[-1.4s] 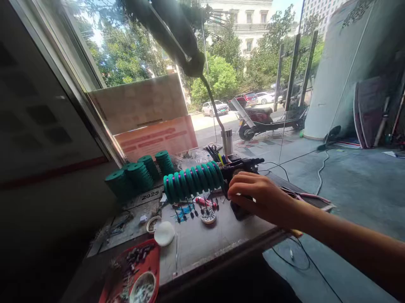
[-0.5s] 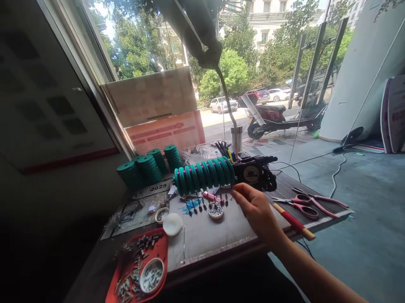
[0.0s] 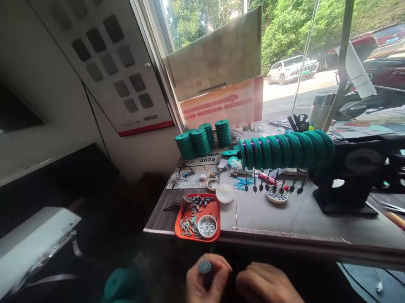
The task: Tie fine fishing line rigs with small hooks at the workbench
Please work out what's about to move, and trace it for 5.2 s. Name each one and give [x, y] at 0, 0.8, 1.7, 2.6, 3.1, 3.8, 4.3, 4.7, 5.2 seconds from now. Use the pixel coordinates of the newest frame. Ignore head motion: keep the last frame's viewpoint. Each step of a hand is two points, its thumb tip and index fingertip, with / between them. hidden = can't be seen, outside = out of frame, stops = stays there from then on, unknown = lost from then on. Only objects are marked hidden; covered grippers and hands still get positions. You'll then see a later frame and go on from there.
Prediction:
bundle of blue-tipped rig pins: [204, 268] [199, 213] [225, 256] [226, 256] [226, 256] [228, 259] [232, 254] stops
tiny white rig sleeve: hidden [202, 225] [248, 263] [248, 262] [247, 263] hidden hidden hidden hidden
left hand: [219, 252]/[219, 263] [215, 223]/[213, 228] [249, 265]/[245, 266] [250, 265]/[246, 264] [250, 265]/[245, 264] [251, 262]/[247, 268] [241, 252]/[242, 263] [244, 256]/[238, 269] [243, 258]/[239, 268]
right hand: [241, 279]/[246, 293] [248, 265]/[254, 280] [256, 270]/[264, 288] [255, 270]/[264, 286] [255, 270]/[263, 286] [254, 267]/[256, 282] [260, 273]/[262, 285] stops

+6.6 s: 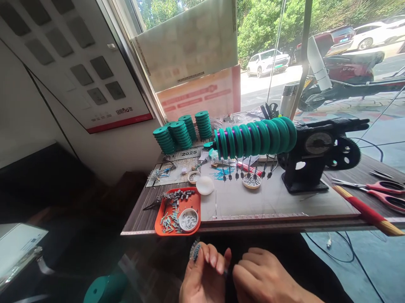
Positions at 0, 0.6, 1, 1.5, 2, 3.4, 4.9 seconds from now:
bundle of blue-tipped rig pins: [195, 251] [191, 247] [193, 247] [204, 249] [207, 249] [214, 256] [208, 250]
left hand: [202, 249]/[204, 263] [203, 245]/[206, 260] [205, 246]/[206, 262] [211, 244]/[211, 261] [216, 247]/[216, 258] [225, 256]/[228, 267] [216, 251]/[216, 260]
right hand: [238, 267]/[243, 294] [234, 258]/[238, 277] [229, 273]/[237, 291] [241, 262]/[242, 265] [242, 264]/[241, 265] [233, 256]/[231, 262] [234, 263]/[241, 280]

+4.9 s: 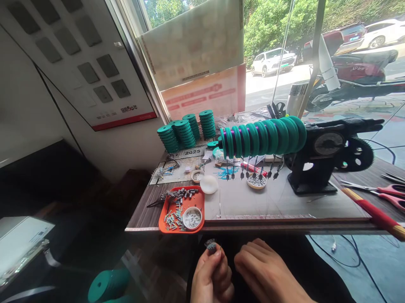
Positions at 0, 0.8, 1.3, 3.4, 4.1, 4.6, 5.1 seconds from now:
bundle of blue-tipped rig pins: [211, 247] [212, 257] [188, 250] hidden hidden [169, 210] [168, 204]
left hand: [221, 248]/[219, 258] [229, 255]/[229, 265] [197, 244]/[199, 261] unknown
right hand: [238, 261]/[245, 279] [244, 254]/[240, 259] [240, 270]/[252, 294] [251, 271]/[246, 278] [260, 230]/[245, 227] [231, 261]/[236, 276] [237, 256]/[236, 264]

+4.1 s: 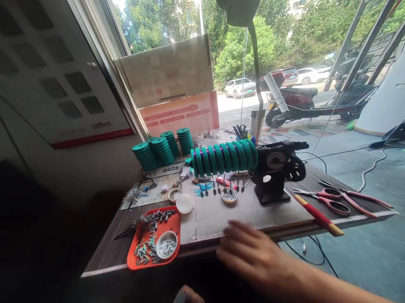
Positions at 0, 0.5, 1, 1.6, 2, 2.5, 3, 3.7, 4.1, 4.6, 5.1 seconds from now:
bundle of blue-tipped rig pins: hidden [142, 244] [140, 236] outside outside outside outside [177, 293] [184, 284] [185, 290] [187, 290]
small blue float seat: hidden hidden hidden [198, 299] [200, 301] [203, 299] [208, 301] hidden hidden hidden hidden
right hand: [231, 253]/[219, 251] [205, 297]/outside [212, 288]/[212, 299] [225, 281]/[219, 291] [223, 280]/[218, 293] [218, 288]/outside [216, 291]/outside [221, 294]/[211, 299] [219, 286]/[219, 296] [218, 291]/outside [218, 292]/outside

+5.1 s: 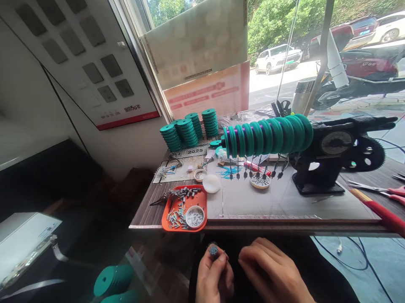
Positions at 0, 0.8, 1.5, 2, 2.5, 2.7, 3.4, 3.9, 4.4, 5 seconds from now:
bundle of blue-tipped rig pins: [214, 251] [213, 254] [139, 197] [198, 240] [205, 250] stops
bunch of black line stoppers on wires: hidden hidden [147, 194] [210, 240] [219, 248] [217, 248] [218, 249] [220, 251] [219, 249] [218, 252]
left hand: [225, 249]/[225, 260] [223, 251]/[229, 268] [153, 196]/[146, 201] [216, 243]/[219, 250] [225, 250]/[222, 261] [226, 249]/[221, 263] [227, 252]/[222, 264] [229, 253]/[223, 263] [229, 251]/[224, 251] [226, 254]/[219, 252]
right hand: [245, 259]/[244, 269] [237, 261]/[239, 275] [243, 258]/[242, 268] [247, 260]/[242, 266] [251, 252]/[246, 255] [250, 253]/[245, 257] [250, 253]/[244, 256] [243, 248]/[243, 265] [244, 247]/[249, 269] [235, 259]/[238, 271]

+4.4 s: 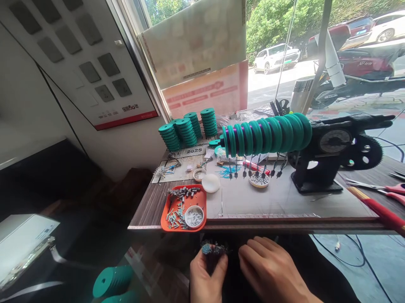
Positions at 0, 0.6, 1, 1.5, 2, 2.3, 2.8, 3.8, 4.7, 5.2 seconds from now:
bundle of blue-tipped rig pins: [206, 249] [206, 250] [143, 204] [169, 219] [204, 240] [207, 245] [208, 245] [213, 252] [211, 256] [163, 193]
bunch of black line stoppers on wires: [219, 249] [217, 252] [152, 204] [155, 208] [155, 208] [155, 208] [155, 208] [155, 208] [155, 208] hidden
bunch of gray rig beads on wires: hidden [176, 194] [176, 194] [193, 215] [219, 248] [221, 249] [221, 249] [233, 257] [228, 260] [172, 193]
left hand: [228, 251]/[224, 251] [226, 254]/[219, 252] [152, 207]/[151, 207] [191, 195]/[194, 196] [218, 247]/[217, 248] [219, 246]/[222, 251] [219, 246]/[222, 251] [232, 256]/[227, 257] [233, 248]/[229, 265] [172, 195]/[167, 199]
right hand: [243, 247]/[248, 269] [234, 259]/[237, 271] [243, 256]/[245, 270] [243, 257]/[240, 265] [245, 264]/[242, 276] [241, 264]/[239, 279] [243, 265]/[239, 279] [240, 258]/[237, 264] [235, 259]/[237, 272] [242, 258]/[243, 268]

